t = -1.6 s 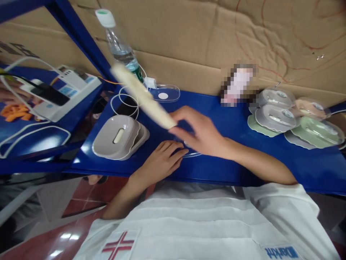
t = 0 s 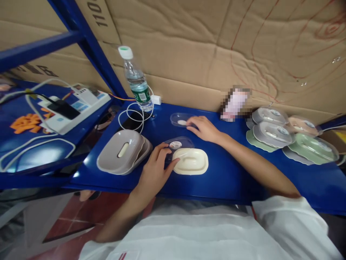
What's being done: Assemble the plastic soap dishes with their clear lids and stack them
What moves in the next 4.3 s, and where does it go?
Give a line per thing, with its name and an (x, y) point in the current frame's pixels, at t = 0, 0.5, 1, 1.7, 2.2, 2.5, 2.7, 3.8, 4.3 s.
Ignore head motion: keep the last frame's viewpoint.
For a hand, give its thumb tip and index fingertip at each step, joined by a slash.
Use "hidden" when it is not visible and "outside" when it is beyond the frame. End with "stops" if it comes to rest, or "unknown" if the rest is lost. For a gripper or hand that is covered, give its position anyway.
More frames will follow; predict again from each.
clear plastic lid with round sticker: (178, 146) (178, 139) stops
clear plastic lid with round sticker: (183, 121) (216, 134) (216, 137) (216, 137) (216, 137) (216, 137) (216, 137) (217, 137) (212, 164)
cream soap dish base: (190, 161) (190, 161) (190, 161) (193, 162) (191, 169) (196, 173) (194, 181) (198, 178) (206, 176)
gray slotted soap dish tray: (122, 151) (122, 151) (120, 152) (185, 117) (204, 127) (218, 164) (205, 170) (198, 174) (203, 173)
left hand: (176, 158)/(172, 153) (176, 157)/(176, 144) (186, 173)/(187, 155) (186, 173)/(190, 157) (188, 183)/(189, 168) (189, 187)/(195, 166) (187, 190)/(198, 164) (191, 189)/(195, 171) (194, 186)/(202, 162)
right hand: (187, 127)/(185, 127) (208, 154)/(198, 148) (132, 160)/(120, 157) (187, 122)/(187, 119) (203, 140)/(201, 132) (219, 177)/(216, 169) (202, 185)/(197, 176) (222, 150)/(218, 140) (224, 147)/(219, 149)

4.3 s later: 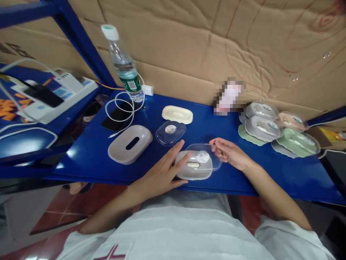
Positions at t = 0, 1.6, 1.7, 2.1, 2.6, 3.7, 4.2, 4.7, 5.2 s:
clear plastic lid with round sticker: (170, 132) (170, 132) (170, 132) (170, 132) (178, 138) (175, 140) (180, 129) stops
clear plastic lid with round sticker: (203, 157) (333, 131) (314, 123) (276, 107) stops
gray slotted soap dish tray: (193, 165) (323, 134) (306, 126) (272, 110) stops
cream soap dish base: (177, 114) (177, 114) (177, 114) (177, 114) (177, 114) (188, 143) (187, 155) (192, 162) hidden
gray slotted soap dish tray: (130, 144) (130, 144) (130, 144) (130, 144) (130, 144) (130, 144) (130, 143) (182, 152) (186, 153)
left hand: (184, 178)/(192, 154) (184, 174)/(191, 156) (184, 174)/(191, 156) (183, 172)/(190, 157) (180, 161)/(180, 143) (173, 155)/(174, 146) (159, 148)/(156, 134) (180, 168)/(193, 162) (182, 171)/(189, 156)
right hand: (215, 140)/(210, 143) (283, 153)/(295, 136) unknown

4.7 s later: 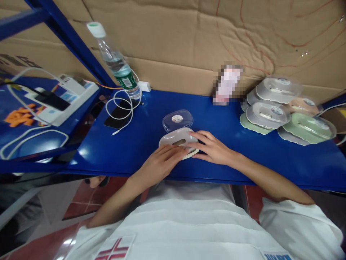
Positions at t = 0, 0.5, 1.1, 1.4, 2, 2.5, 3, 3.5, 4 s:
clear plastic lid with round sticker: (178, 121) (178, 121) (178, 121) (178, 121) (189, 131) (182, 146) (189, 138) (178, 111) (162, 97)
gray slotted soap dish tray: (178, 142) (183, 144) (181, 148) (182, 150) (181, 146) (180, 149) (188, 141) (177, 113) (162, 100)
left hand: (177, 159)/(189, 152) (180, 161)/(186, 147) (178, 163)/(182, 153) (177, 165)/(184, 155) (180, 162)/(173, 134) (182, 165)/(175, 133) (188, 154)/(191, 125) (176, 124)/(175, 103) (168, 112)/(168, 97)
right hand: (194, 155)/(185, 144) (195, 155)/(190, 148) (196, 136)/(191, 124) (195, 136)/(190, 121) (197, 146)/(191, 127) (187, 163)/(178, 146) (191, 149)/(184, 135) (200, 137)/(197, 117) (258, 117)/(267, 95)

